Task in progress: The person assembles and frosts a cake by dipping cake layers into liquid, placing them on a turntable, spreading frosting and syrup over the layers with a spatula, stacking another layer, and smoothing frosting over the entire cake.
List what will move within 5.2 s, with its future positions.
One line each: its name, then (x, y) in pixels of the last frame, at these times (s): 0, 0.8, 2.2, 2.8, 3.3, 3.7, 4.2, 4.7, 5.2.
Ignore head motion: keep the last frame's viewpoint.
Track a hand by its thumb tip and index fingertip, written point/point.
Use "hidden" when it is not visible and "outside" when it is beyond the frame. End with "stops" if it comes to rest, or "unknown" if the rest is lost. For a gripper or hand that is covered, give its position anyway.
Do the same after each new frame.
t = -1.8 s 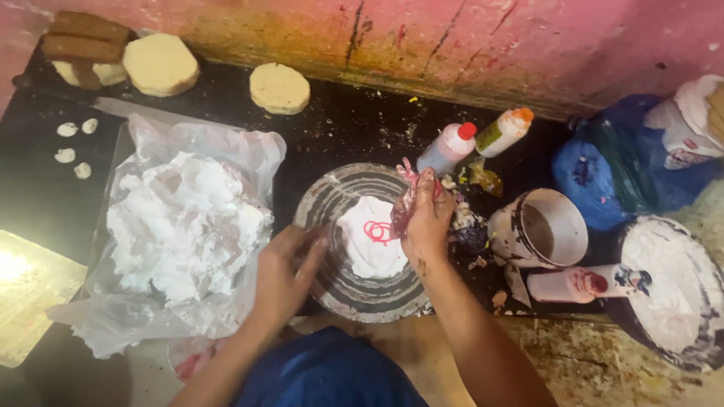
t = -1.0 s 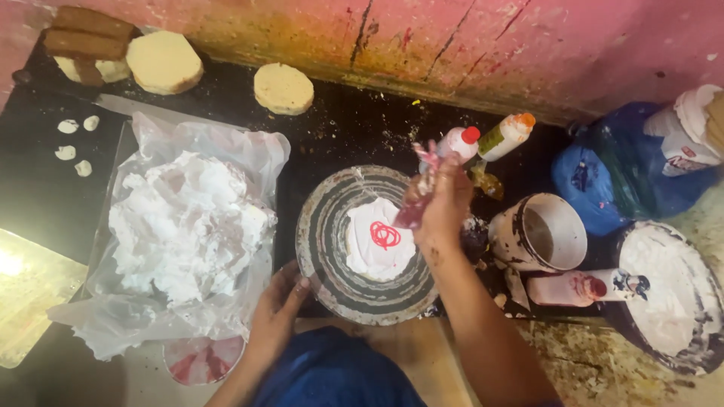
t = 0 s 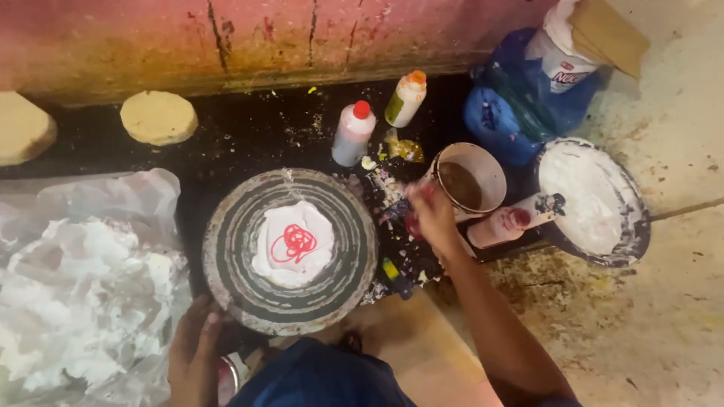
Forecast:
round metal cake turntable: (290, 252) (283, 261) (296, 255) (294, 252) (300, 252) (295, 257) (281, 227) stops
red syrup piping bag: (416, 215) (401, 240) stops
long icing spatula: (393, 275) (367, 265) (366, 291) (363, 276) (361, 290) (401, 246) hidden hidden hidden
pale round sponge cake layer: (158, 116) (158, 116) (158, 116) (158, 116) (158, 116) (158, 116) (158, 116) (186, 116) (415, 167)
left hand: (214, 314)/(207, 296) (234, 340)/(229, 332) (241, 327)/(254, 322) (251, 323)/(263, 331) (256, 331)/(270, 330) (257, 342)/(266, 342) (148, 171)/(130, 166) (186, 111)/(166, 100) (416, 152)/(420, 118)
right hand: (411, 186)/(412, 190) (412, 294)/(402, 276) (423, 315)/(408, 298) (420, 318)/(400, 300) (416, 319)/(400, 300) (427, 293)/(420, 271) (365, 263)/(366, 242) (392, 286)/(406, 263) (419, 176)/(421, 160)

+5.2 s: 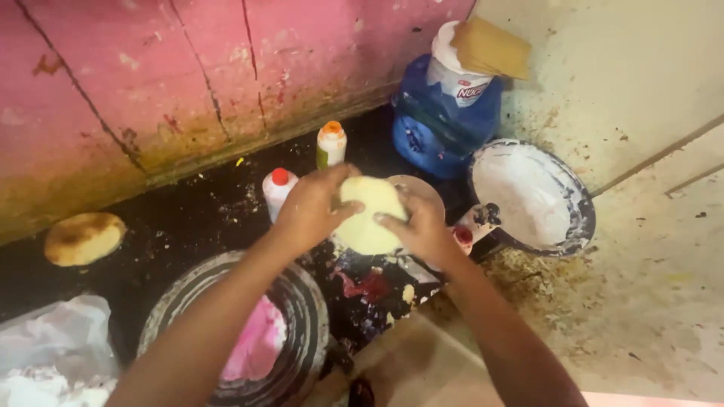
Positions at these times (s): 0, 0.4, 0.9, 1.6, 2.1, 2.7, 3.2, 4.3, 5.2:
pale round sponge cake layer: (369, 215) (402, 209) (416, 190) (406, 215) (397, 199) (396, 222) (421, 199) (419, 202) (429, 176)
left hand: (360, 206)/(354, 172) (344, 214)/(334, 186) (411, 196)/(403, 173) (359, 210)/(367, 182) (392, 202)/(375, 185) (406, 225)/(409, 223) (428, 170)/(446, 161) (426, 175)/(419, 162) (444, 189)/(429, 168)
right hand: (376, 221)/(377, 201) (407, 213)/(417, 204) (443, 177)/(434, 177) (404, 206)/(408, 193) (416, 196)/(420, 180) (468, 213)/(468, 199) (457, 162)/(421, 167) (445, 170)/(423, 167) (474, 170)/(428, 165)

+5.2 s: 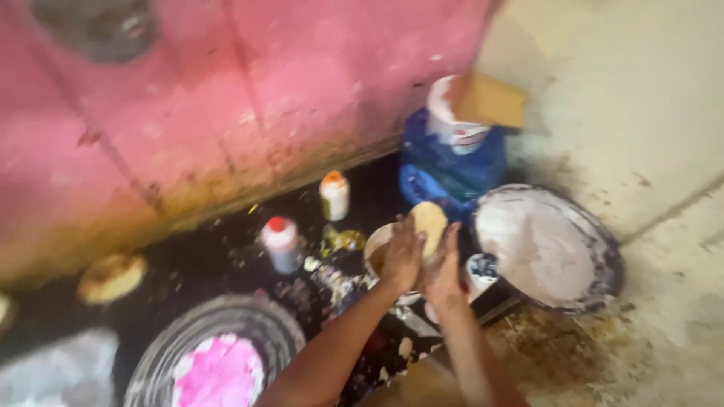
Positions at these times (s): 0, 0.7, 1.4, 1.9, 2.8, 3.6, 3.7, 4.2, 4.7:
round metal cake turntable: (217, 364) (217, 364) (217, 364) (217, 364) (217, 364) (217, 364) (217, 364) (235, 400) (233, 390)
long icing spatula: hidden hidden outside (367, 341) outside outside (247, 381) (313, 393) (319, 364)
pale round sponge cake layer: (427, 230) (279, 373) (250, 374) (251, 361) stops
left hand: (437, 245)/(425, 222) (231, 399)/(235, 388) outside/(222, 404) outside outside outside outside outside outside
right hand: (460, 228)/(417, 222) (268, 363)/(258, 332) (312, 309)/(306, 300) (382, 351)/(376, 330) outside outside/(263, 386) (305, 406)/(291, 367) outside/(345, 394) (356, 391)/(351, 377)

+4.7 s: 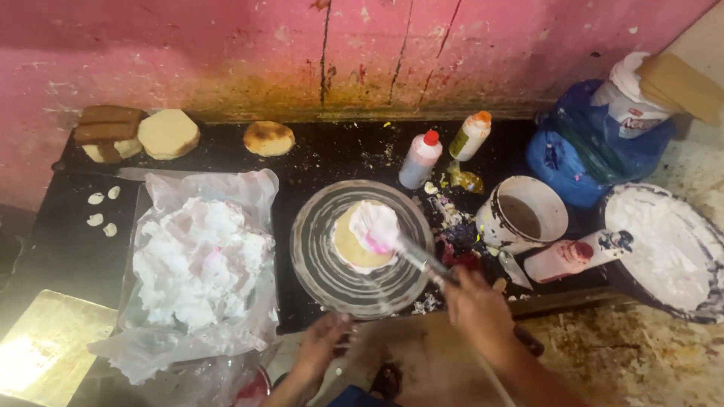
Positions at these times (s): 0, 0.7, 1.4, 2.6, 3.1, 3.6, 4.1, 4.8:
long icing spatula: (430, 263) (423, 284) (437, 273) (410, 295) (417, 277) (424, 252) (301, 286) (418, 246)
left hand: (345, 317)/(353, 325) (328, 310)/(335, 318) (323, 302)/(335, 312) (352, 317)/(358, 324) (337, 313)/(346, 315) (385, 338)/(394, 349) (268, 378)/(272, 375) (391, 361)/(381, 313)
right hand: (446, 300)/(442, 289) (436, 314)/(432, 299) (442, 304)/(439, 296) (433, 323)/(429, 309) (430, 304)/(422, 288) (418, 271)/(409, 268) (511, 133)/(501, 133) (406, 286)/(400, 276)

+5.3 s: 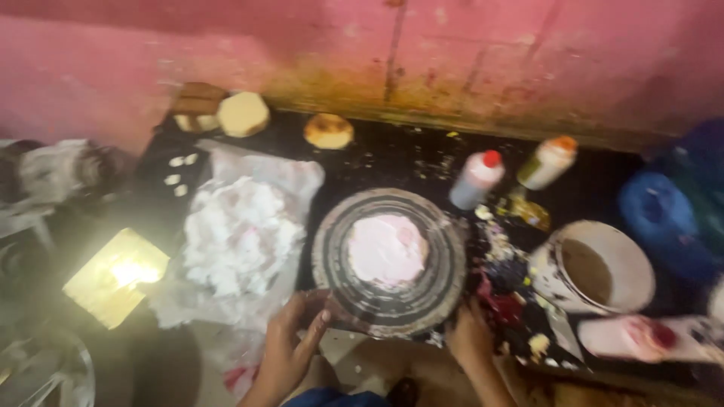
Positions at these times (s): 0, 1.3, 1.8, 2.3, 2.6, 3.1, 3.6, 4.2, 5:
round metal cake turntable: (389, 262) (372, 269) (389, 275) (394, 277) (393, 280) (373, 259) (372, 267) (381, 267) (386, 274)
red syrup piping bag: (500, 305) (548, 290) (444, 248) (420, 236) (424, 246) (481, 275) (494, 291) stops
long icing spatula: (464, 283) (460, 339) (460, 339) (460, 339) (460, 339) (460, 339) (480, 283) (450, 324) (432, 332)
left hand: (324, 315)/(321, 297) (245, 249)/(248, 247) (303, 271)/(310, 263) (314, 292)/(322, 281) (319, 290)/(325, 279) (311, 269)/(302, 255) (319, 312)/(316, 310) (300, 283)/(305, 282) (305, 283)/(311, 279)
right hand: (450, 321)/(459, 297) (585, 305)/(557, 290) (486, 219)/(464, 239) (467, 199)/(431, 205) (464, 203)/(441, 217) (472, 285)/(490, 272) (482, 335)/(491, 318) (479, 384)/(476, 355) (467, 391)/(461, 362)

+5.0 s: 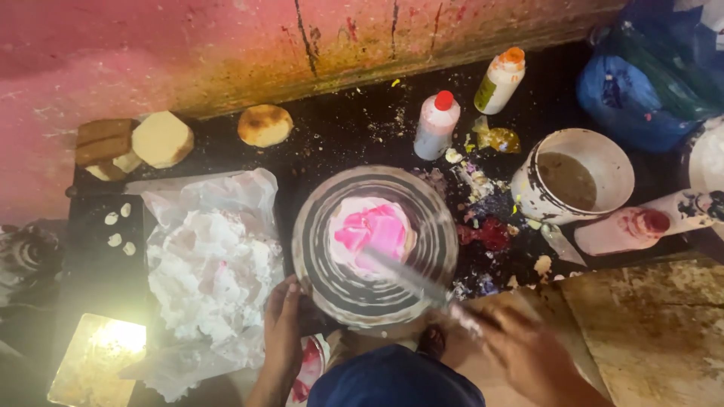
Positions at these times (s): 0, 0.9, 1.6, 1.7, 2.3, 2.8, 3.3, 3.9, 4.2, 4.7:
long icing spatula: (433, 294) (444, 266) (392, 274) (384, 280) (306, 256) (365, 207) (472, 257) hidden hidden hidden
browned round sponge cake layer: (265, 124) (265, 124) (265, 124) (265, 124) (265, 124) (265, 124) (265, 124) (292, 130) (312, 128) (473, 154)
left hand: (291, 286)/(298, 278) (298, 295)/(291, 282) (351, 359)/(355, 344) (343, 371)/(348, 353) (274, 376)/(274, 357) (349, 333)/(352, 307) (304, 192)/(294, 176) (278, 120)/(258, 116) (309, 130)/(285, 125) (464, 152)/(472, 122)
right hand: (482, 339)/(469, 312) (493, 319)/(486, 291) (432, 210)/(417, 216) (433, 199)/(419, 204) (413, 196)/(422, 196) (445, 230)/(433, 211) (467, 266)/(472, 243) (495, 272)/(499, 252) (497, 269)/(500, 249) (514, 216)/(565, 151)

